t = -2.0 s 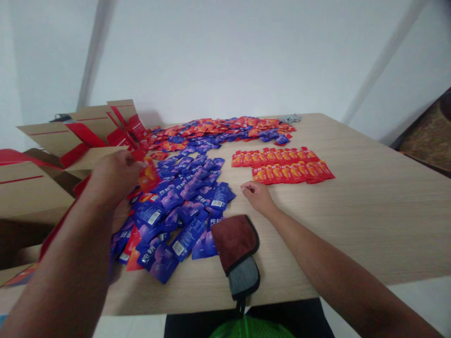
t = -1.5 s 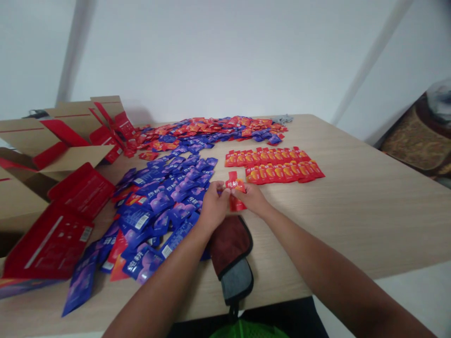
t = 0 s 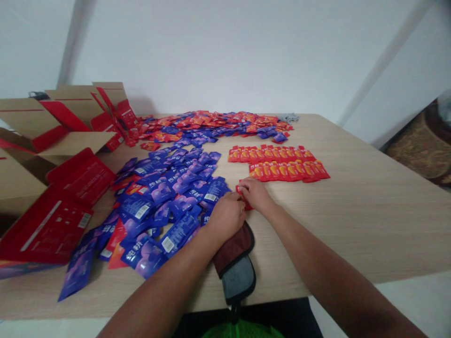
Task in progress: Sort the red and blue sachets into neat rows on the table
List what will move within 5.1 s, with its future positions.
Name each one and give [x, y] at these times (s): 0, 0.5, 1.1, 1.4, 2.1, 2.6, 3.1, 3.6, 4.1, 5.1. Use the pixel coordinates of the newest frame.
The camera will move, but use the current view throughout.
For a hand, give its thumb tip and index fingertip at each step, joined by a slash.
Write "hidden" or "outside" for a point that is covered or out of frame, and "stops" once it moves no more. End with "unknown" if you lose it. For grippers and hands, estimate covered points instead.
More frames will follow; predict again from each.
red sachet: [243, 195] [243, 197] [242, 195] [235, 189] [237, 191] [242, 197] [251, 173] [248, 174] [245, 174] [249, 171]
left hand: [243, 210]/[244, 215] [247, 209]/[245, 212] [244, 209]/[244, 213] [238, 209]/[240, 212] [234, 207]/[241, 205] [236, 207]/[241, 208] [239, 208]/[240, 210] [240, 209]/[240, 212] [240, 209]/[240, 211] [141, 189]/[131, 190]
right hand: [242, 188]/[238, 192] [247, 198]/[232, 189] [245, 202]/[235, 193] [239, 200]/[232, 187] [241, 199]/[238, 185] [241, 202]/[243, 199] [252, 174]/[258, 163] [250, 173]/[257, 168] [249, 172]/[252, 170] [240, 192]/[237, 192]

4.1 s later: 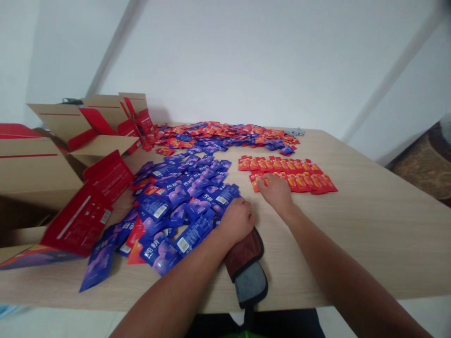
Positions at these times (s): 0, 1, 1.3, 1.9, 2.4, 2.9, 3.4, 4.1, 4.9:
red sachet: [257, 181] [266, 178] stops
red sachet: hidden [152, 184] [151, 184] [154, 158] [252, 209] [252, 201] [257, 198] [253, 196] [251, 190]
left hand: [251, 214]/[251, 217] [158, 190]/[149, 190] [160, 188]/[152, 191] [162, 160]/[152, 161] [259, 204]/[251, 204] [256, 201]/[249, 206] [255, 201]/[249, 207] [250, 198]/[247, 204] [246, 196]/[244, 202]
right hand: [259, 180]/[262, 178] [251, 198]/[247, 199] [251, 197]/[248, 198] [249, 198]/[247, 199] [254, 189]/[255, 198] [259, 183]/[258, 192] [266, 179]/[264, 186] [257, 184]/[256, 193] [265, 179]/[261, 194]

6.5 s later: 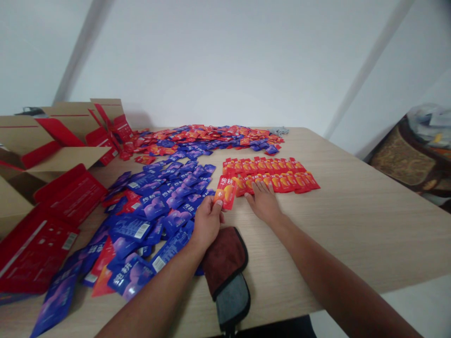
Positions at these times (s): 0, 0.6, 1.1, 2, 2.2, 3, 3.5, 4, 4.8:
red sachet: [225, 192] [226, 191] [226, 191] [226, 192] [226, 192] [226, 191] [211, 184] stops
left hand: [221, 201]/[222, 207] [222, 201]/[222, 207] [222, 201]/[222, 206] [222, 200]/[222, 206] [222, 200]/[222, 207] [221, 200]/[222, 206] [210, 194]/[210, 199] stops
right hand: [247, 194]/[253, 183] [256, 190]/[262, 181] [263, 186]/[271, 178] [276, 181]/[285, 176] [281, 179]/[290, 175] [300, 177]/[310, 177] [253, 196]/[256, 177] [234, 194]/[234, 183] [298, 195]/[298, 179]

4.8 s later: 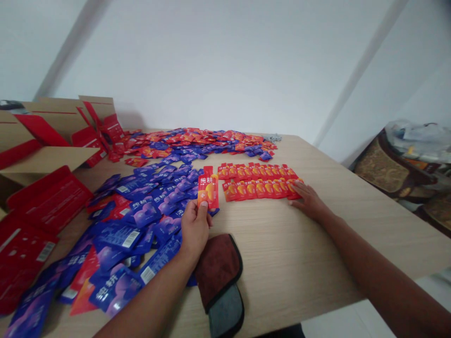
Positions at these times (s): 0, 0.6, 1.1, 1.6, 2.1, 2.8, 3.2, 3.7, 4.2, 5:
red sachet: [208, 190] [208, 190] [209, 191] [209, 190] [209, 191] [209, 192] [220, 199] [235, 202] [231, 201] [229, 200]
left hand: [206, 201]/[207, 207] [206, 201]/[207, 208] [206, 201]/[208, 209] [207, 201]/[208, 208] [207, 201]/[208, 208] [206, 202]/[208, 209] [217, 206]/[218, 213] [228, 217]/[228, 221] [227, 213]/[225, 208] [226, 212]/[224, 212]
right hand: [291, 201]/[290, 186] [267, 193]/[261, 182] [276, 192]/[278, 180] [282, 197]/[279, 183] [228, 202]/[226, 191] [220, 184]/[218, 177] [227, 192]/[220, 196] [237, 198]/[235, 200] [231, 202]/[230, 207] [231, 202]/[233, 209]

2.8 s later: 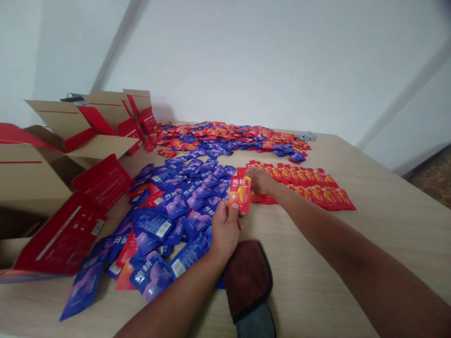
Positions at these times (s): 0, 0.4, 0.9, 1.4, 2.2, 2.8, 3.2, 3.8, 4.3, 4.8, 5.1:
red sachet: [240, 192] [252, 201] [267, 207] [262, 205] [260, 203] [255, 207] [255, 207] [255, 208] [256, 207] [257, 209] [263, 214]
left hand: [237, 202]/[238, 209] [247, 208]/[248, 215] [258, 221]/[258, 226] [258, 217]/[255, 211] [256, 216]/[254, 215] [253, 215]/[250, 216] [254, 215]/[251, 217] [253, 214]/[250, 217] [253, 215]/[251, 217] [254, 217]/[251, 218] [258, 223]/[256, 224]
right hand: [247, 182]/[245, 174] [261, 195]/[251, 198] [271, 203]/[266, 204] [263, 206]/[260, 210] [263, 206]/[264, 212] [284, 195]/[285, 183] [283, 197]/[284, 185] [297, 199]/[303, 183] [319, 201]/[323, 189] [313, 202]/[313, 191] [261, 218]/[257, 221]

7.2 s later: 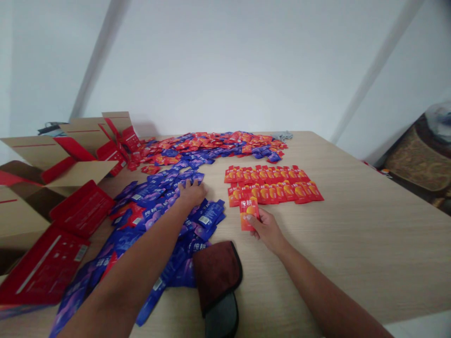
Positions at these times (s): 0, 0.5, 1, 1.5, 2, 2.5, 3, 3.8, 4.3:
red sachet: [249, 213] [250, 212] [250, 211] [251, 213] [317, 211] [327, 217] [331, 220] [311, 204] [282, 203]
pile of blue sachets: [154, 223] [154, 222] [154, 224] [154, 232] stops
left hand: [209, 190]/[206, 186] [222, 215]/[224, 204] [227, 215]/[228, 209] [236, 230]/[235, 234] stops
right hand: [248, 215]/[249, 219] [248, 214]/[250, 220] [249, 214]/[249, 219] [252, 212]/[250, 219] [315, 210]/[319, 221] [328, 216]/[334, 227] [331, 218]/[336, 228] [312, 206]/[315, 214] [282, 207]/[285, 211]

